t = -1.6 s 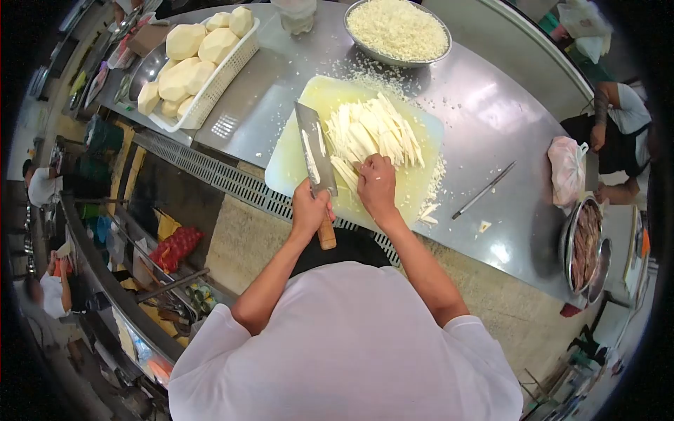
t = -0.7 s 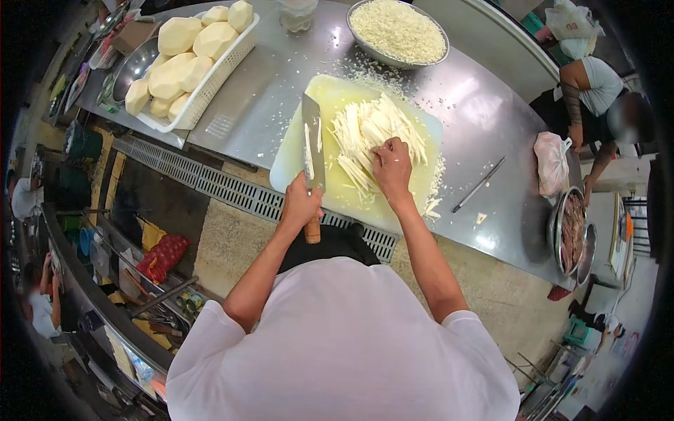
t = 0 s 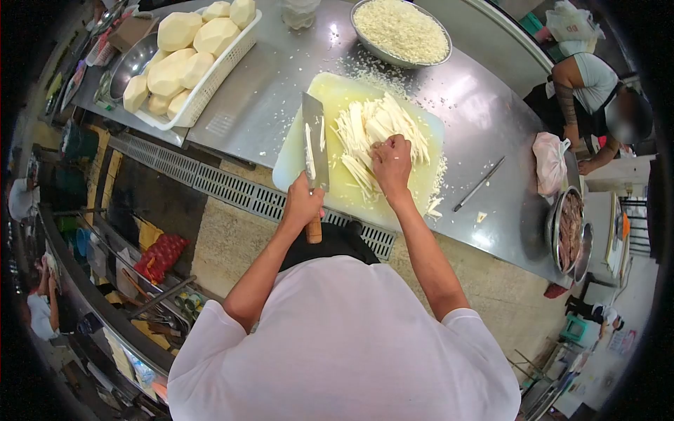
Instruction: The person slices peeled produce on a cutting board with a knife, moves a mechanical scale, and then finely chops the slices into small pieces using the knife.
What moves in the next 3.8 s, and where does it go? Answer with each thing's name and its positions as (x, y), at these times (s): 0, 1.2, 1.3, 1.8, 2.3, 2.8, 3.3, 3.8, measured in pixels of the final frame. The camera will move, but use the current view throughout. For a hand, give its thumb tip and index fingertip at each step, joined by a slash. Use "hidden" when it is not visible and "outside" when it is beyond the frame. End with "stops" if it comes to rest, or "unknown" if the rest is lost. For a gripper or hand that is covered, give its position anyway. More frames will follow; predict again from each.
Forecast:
right hand: (378, 153)/(377, 148) (390, 159)/(392, 157) (393, 160)/(394, 158) (378, 158)/(378, 156) (376, 152)/(375, 151) (375, 154)/(372, 153) (404, 182)/(406, 182) (414, 280)/(414, 274)

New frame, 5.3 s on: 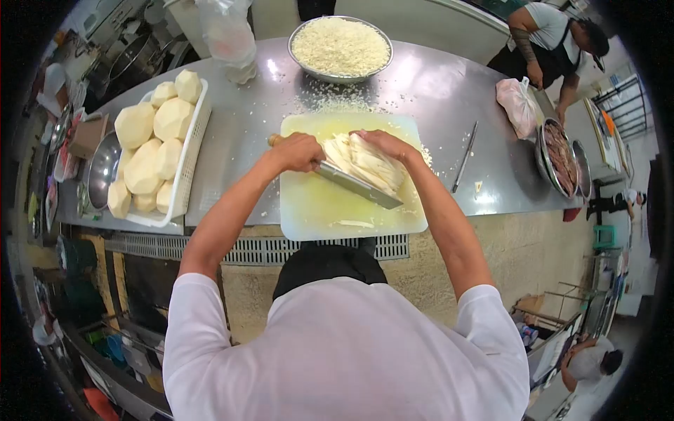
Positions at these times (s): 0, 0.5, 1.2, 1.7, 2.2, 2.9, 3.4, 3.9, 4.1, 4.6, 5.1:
cleaver with wooden handle: (345, 180) (332, 108) (360, 132) (376, 143) (351, 203) (323, 187) (270, 158) (297, 166) (299, 164) (311, 162) (312, 159)
pile of pale vegetable strips: (363, 163) (363, 163) (371, 163) (388, 168) (364, 161) (351, 159) (362, 165) (365, 162) (367, 161) stops
left hand: (312, 167)/(311, 163) (300, 118)/(294, 117) (332, 134)/(324, 131) (349, 149)/(334, 152) (321, 197)/(316, 191) (287, 190)/(281, 186) (264, 187)/(260, 199) (289, 194)/(283, 196) (288, 192)/(283, 192) (298, 192)/(293, 192) (304, 187)/(297, 188)
right hand: (359, 131)/(350, 136) (367, 214)/(374, 198) (371, 203)/(371, 200) (383, 135)/(379, 119) (405, 152)/(403, 147) (377, 141)/(372, 139) (324, 158)/(324, 155) (327, 161)/(327, 154) (325, 160)/(325, 154) stops

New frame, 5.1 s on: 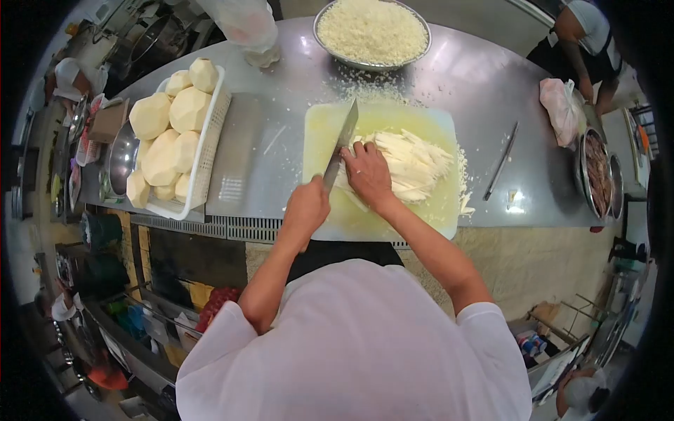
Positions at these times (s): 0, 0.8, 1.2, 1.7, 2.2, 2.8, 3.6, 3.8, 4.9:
cleaver with wooden handle: (336, 159) (334, 170) (339, 163) (325, 160) (319, 165) (347, 153) (339, 166) (353, 149) (345, 172)
left hand: (325, 189)/(318, 189) (329, 202)/(323, 202) (334, 195)/(328, 196) (318, 192)/(313, 193) (310, 193)/(305, 191) (327, 186)/(323, 179) (323, 201)/(321, 192) (333, 189)/(330, 182) (340, 201)/(333, 195)
right hand: (351, 162)/(346, 153) (352, 162)/(346, 152) (353, 162)/(347, 153) (349, 178)/(344, 159) (364, 173)/(366, 150) (360, 161)/(358, 155) stops

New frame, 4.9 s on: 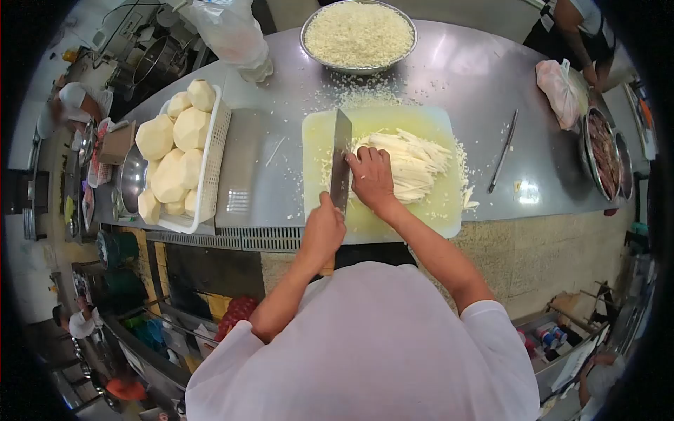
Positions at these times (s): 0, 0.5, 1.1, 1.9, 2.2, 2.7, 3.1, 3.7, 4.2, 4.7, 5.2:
cleaver with wooden handle: (340, 177) (335, 166) (328, 170) (323, 171) (325, 172) (329, 174) (324, 171) (319, 176) (341, 166) (345, 162) (350, 159)
pile of pale vegetable strips: (401, 165) (402, 167) (391, 170) (389, 171) (390, 171) (393, 170) (394, 170) (394, 169) (400, 167) stops
left hand: (337, 205)/(331, 200) (329, 195)/(322, 186) (317, 205)/(313, 196) (313, 206)/(308, 196) (311, 203)/(307, 194) (312, 205)/(308, 195) (310, 207)/(306, 195) (305, 207)/(302, 197) (324, 201)/(321, 192) (324, 197)/(324, 186) (330, 195)/(329, 185)
right hand: (357, 167)/(351, 158) (359, 160)/(358, 155) (380, 144)/(378, 136) (386, 145)/(386, 138) (378, 147)/(378, 138) (377, 148)/(378, 138) (376, 149)/(377, 141) (375, 148)/(377, 142) (368, 154)/(367, 143) stops

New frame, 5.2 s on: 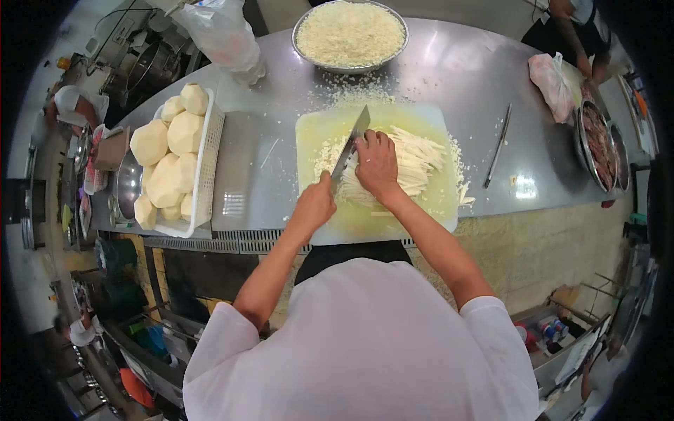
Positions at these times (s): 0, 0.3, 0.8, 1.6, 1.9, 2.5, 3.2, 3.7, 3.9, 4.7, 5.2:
cleaver with wooden handle: (344, 158) (335, 162) (333, 161) (350, 158) (349, 166) (348, 179) (333, 165) (298, 149) (319, 157) (356, 151) (363, 147)
left hand: (325, 195)/(323, 185) (318, 197)/(315, 187) (319, 200)/(315, 189) (337, 198)/(333, 185) (339, 203)/(333, 190) (344, 207)/(338, 198) (325, 199)/(319, 189) (295, 185)/(291, 173) (309, 192)/(307, 179) (338, 187)/(336, 174) (345, 185)/(344, 173)
right hand: (364, 154)/(360, 142) (363, 154)/(361, 145) (360, 168)/(356, 161) (360, 169)/(355, 161) (361, 168)/(355, 160) (361, 170)/(357, 161) (376, 130)/(374, 122) (376, 141)/(371, 135) stops

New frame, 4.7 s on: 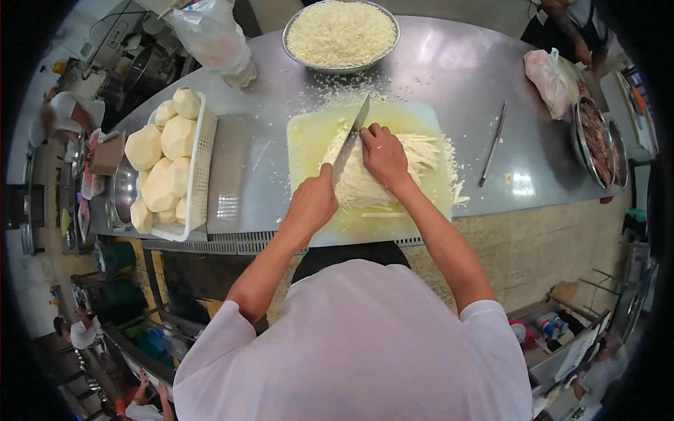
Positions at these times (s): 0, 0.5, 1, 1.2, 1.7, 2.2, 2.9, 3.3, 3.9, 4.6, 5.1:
cleaver with wooden handle: (345, 153) (353, 148) (347, 157) (352, 147) (334, 158) (345, 171) (347, 174) (347, 184) (341, 166) (319, 168) (315, 163)
left hand: (328, 190)/(326, 176) (335, 188)/(335, 175) (332, 195)/(330, 184) (336, 186)/(334, 176) (322, 196)/(319, 187) (334, 209)/(330, 197) (345, 205)/(337, 199) (347, 216)/(340, 210) (337, 200)/(330, 192) (316, 204)/(309, 194) (306, 199)/(302, 190)
right hand: (366, 143)/(364, 134) (367, 143)/(366, 136) (367, 144)/(365, 135) (367, 145)/(366, 137) (364, 157)/(363, 151) (361, 171)/(357, 162) (361, 172)/(357, 162) (361, 172)/(357, 162) (363, 179)/(361, 168) (371, 144)/(371, 134) (375, 142)/(375, 139)

